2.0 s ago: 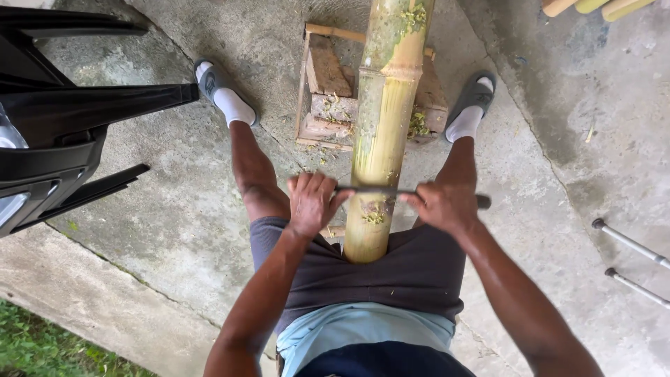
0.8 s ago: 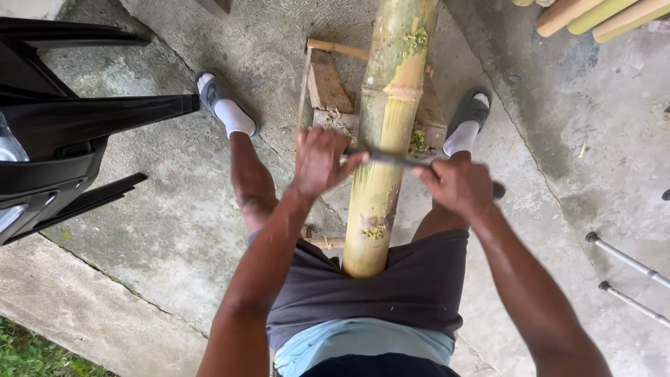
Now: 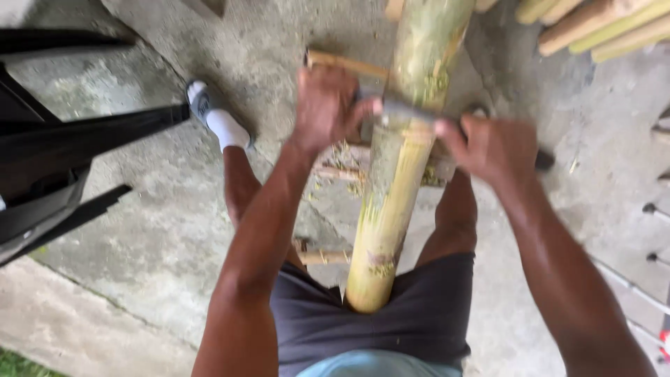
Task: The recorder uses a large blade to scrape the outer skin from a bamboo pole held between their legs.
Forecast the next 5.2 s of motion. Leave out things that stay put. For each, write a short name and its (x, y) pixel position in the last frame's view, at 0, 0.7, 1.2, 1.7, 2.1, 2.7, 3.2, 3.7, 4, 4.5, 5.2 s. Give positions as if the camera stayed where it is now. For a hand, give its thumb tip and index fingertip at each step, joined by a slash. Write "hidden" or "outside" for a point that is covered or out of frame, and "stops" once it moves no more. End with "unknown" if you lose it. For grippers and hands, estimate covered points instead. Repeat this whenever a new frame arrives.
large steel machete: (408, 112) (418, 89) (421, 95) (415, 106) (406, 132) (402, 125) (445, 80) (406, 120) (411, 106) (392, 129) (376, 156)
left hand: (377, 91)/(350, 87) (427, 249)/(420, 245) (428, 247)/(419, 246) (429, 249)/(420, 248) (427, 246)/(419, 245) stops
right hand: (438, 127)/(471, 143) (445, 132)/(456, 138) (446, 137)/(459, 144) (442, 134)/(454, 139) (436, 151)/(447, 157) (440, 140)/(450, 147) (447, 130)/(457, 136) (436, 138)/(447, 139) (441, 128)/(455, 135) (434, 144)/(446, 147) (420, 156)/(429, 158)

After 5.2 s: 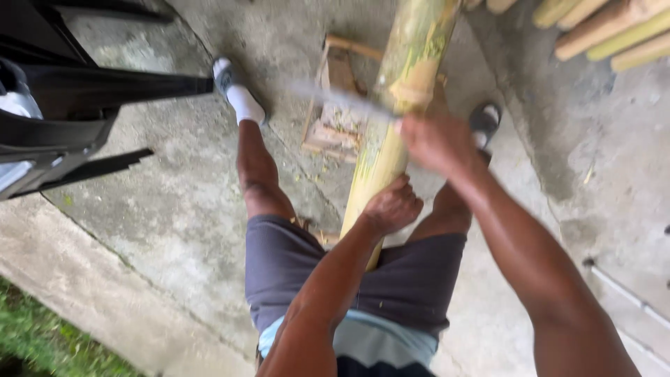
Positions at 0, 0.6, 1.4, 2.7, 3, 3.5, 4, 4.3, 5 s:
large steel machete: (368, 109) (386, 78) (412, 58) (366, 106) (382, 83) (375, 92) (397, 67) (396, 72) (418, 59)
right hand: (411, 109)/(421, 114) (418, 107)/(433, 111) (430, 95)/(438, 107) (400, 130)/(416, 138) (416, 109)/(431, 120) (407, 122)/(421, 132) (419, 103)/(431, 119) (419, 108)/(429, 125) (435, 94)/(444, 114)

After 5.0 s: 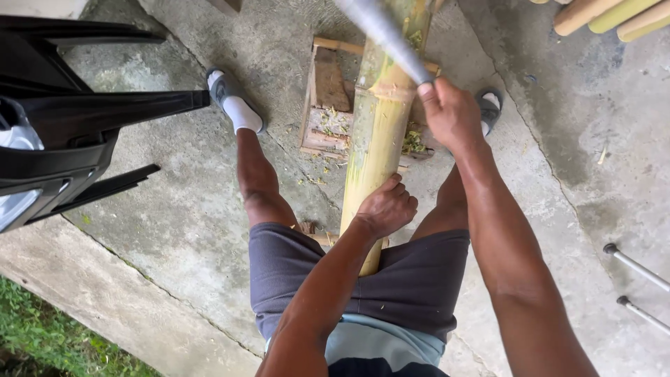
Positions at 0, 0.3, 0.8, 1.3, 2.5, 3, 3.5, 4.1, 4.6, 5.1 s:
large steel machete: (400, 50) (403, 46) (402, 45) (366, 84) (429, 41) (387, 55) (360, 95) (394, 62) (372, 82) (387, 58)
left hand: (409, 206)/(402, 208) (408, 206)/(400, 208) (408, 206)/(400, 207) (408, 203)/(400, 205) (409, 205)/(402, 207) (408, 207)/(402, 207) (407, 205)/(399, 206) (412, 212)/(402, 209) (407, 206)/(398, 208) (420, 221)/(409, 216)
right hand: (420, 85)/(432, 104) (421, 82)/(427, 100) (423, 84)/(435, 105) (406, 112)/(425, 124) (438, 74)/(444, 93) (420, 88)/(438, 105) (399, 119)/(416, 130) (423, 98)/(440, 113) (409, 110)/(423, 125) (416, 99)/(430, 110)

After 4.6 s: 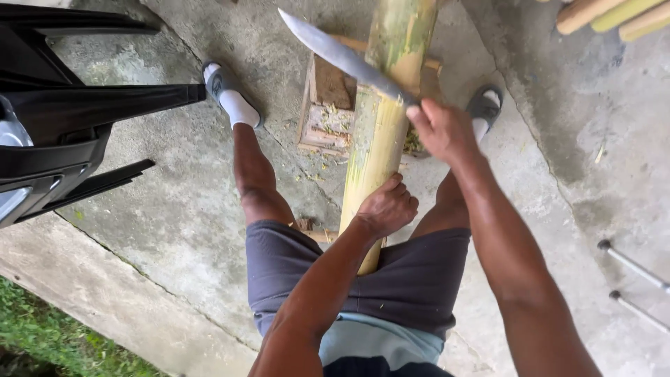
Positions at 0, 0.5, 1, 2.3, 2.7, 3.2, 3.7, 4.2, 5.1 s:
large steel machete: (375, 80) (391, 56) (382, 92) (378, 87) (379, 144) (379, 144) (385, 119) (387, 123) (392, 102)
left hand: (409, 206)/(400, 208) (422, 221)/(412, 217) (384, 87)/(344, 80) (376, 97)/(347, 80) (373, 148)/(340, 146) (367, 152)/(334, 136) (378, 125)/(340, 114) (381, 128)/(341, 115) (385, 103)/(347, 93)
right hand: (412, 109)/(426, 124) (420, 98)/(433, 109) (410, 112)/(429, 120) (408, 103)/(431, 110) (405, 157)/(424, 167) (398, 159)/(425, 154) (407, 129)/(431, 128) (409, 133)/(431, 136) (420, 119)/(439, 125)

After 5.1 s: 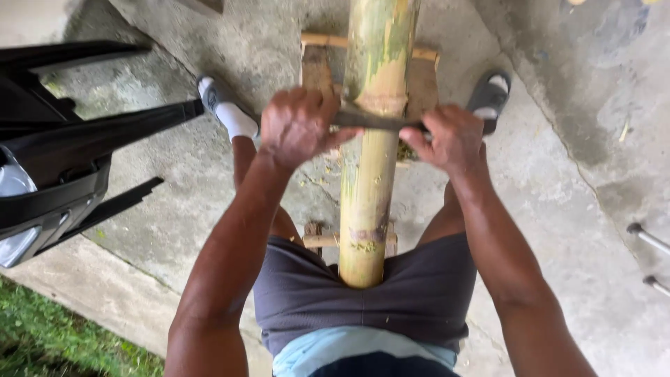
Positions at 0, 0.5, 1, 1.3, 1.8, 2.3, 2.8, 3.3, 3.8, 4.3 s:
large steel machete: (373, 121) (373, 123) (376, 134) (376, 136) (379, 139) (379, 123) (389, 54) (383, 153) (383, 158) (384, 161)
left hand: (363, 128)/(323, 119) (365, 133)/(323, 116) (364, 143)/(322, 134) (368, 145)/(324, 132) (363, 147)/(324, 131) (367, 132)/(320, 120) (364, 50)/(322, 42) (367, 158)/(329, 154) (367, 163)/(326, 165) (355, 166)/(321, 161)
right hand: (405, 136)/(429, 137) (402, 135)/(433, 135) (403, 146)/(433, 146) (402, 145)/(431, 144) (406, 150)/(434, 151) (401, 134)/(435, 133) (420, 54)/(445, 71) (404, 158)/(432, 163) (403, 163)/(430, 174) (396, 168)/(428, 176)

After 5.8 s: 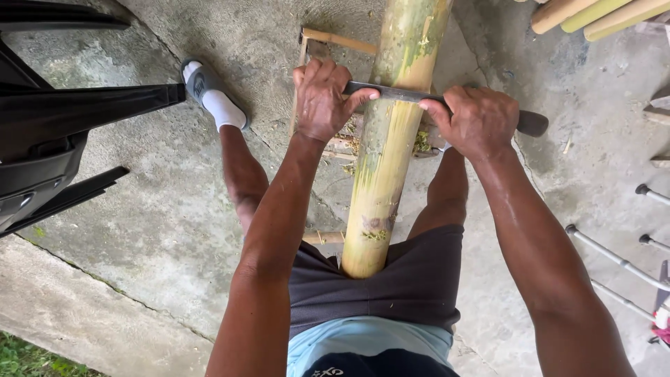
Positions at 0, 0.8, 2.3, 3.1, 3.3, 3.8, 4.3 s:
large steel machete: (412, 97) (416, 113) (403, 156) (402, 178) (393, 223) (433, 115) (394, 231)
left hand: (380, 100)/(347, 89) (378, 114)/(350, 107) (366, 158)/(336, 151) (369, 179)/(339, 172) (366, 223)/(338, 217) (416, 115)/(379, 101) (376, 230)/(348, 227)
right hand: (418, 104)/(456, 115) (427, 119)/(456, 129) (410, 165)/(437, 173) (408, 188)/(435, 194) (401, 228)/(425, 233) (442, 125)/(466, 134) (404, 235)/(422, 237)

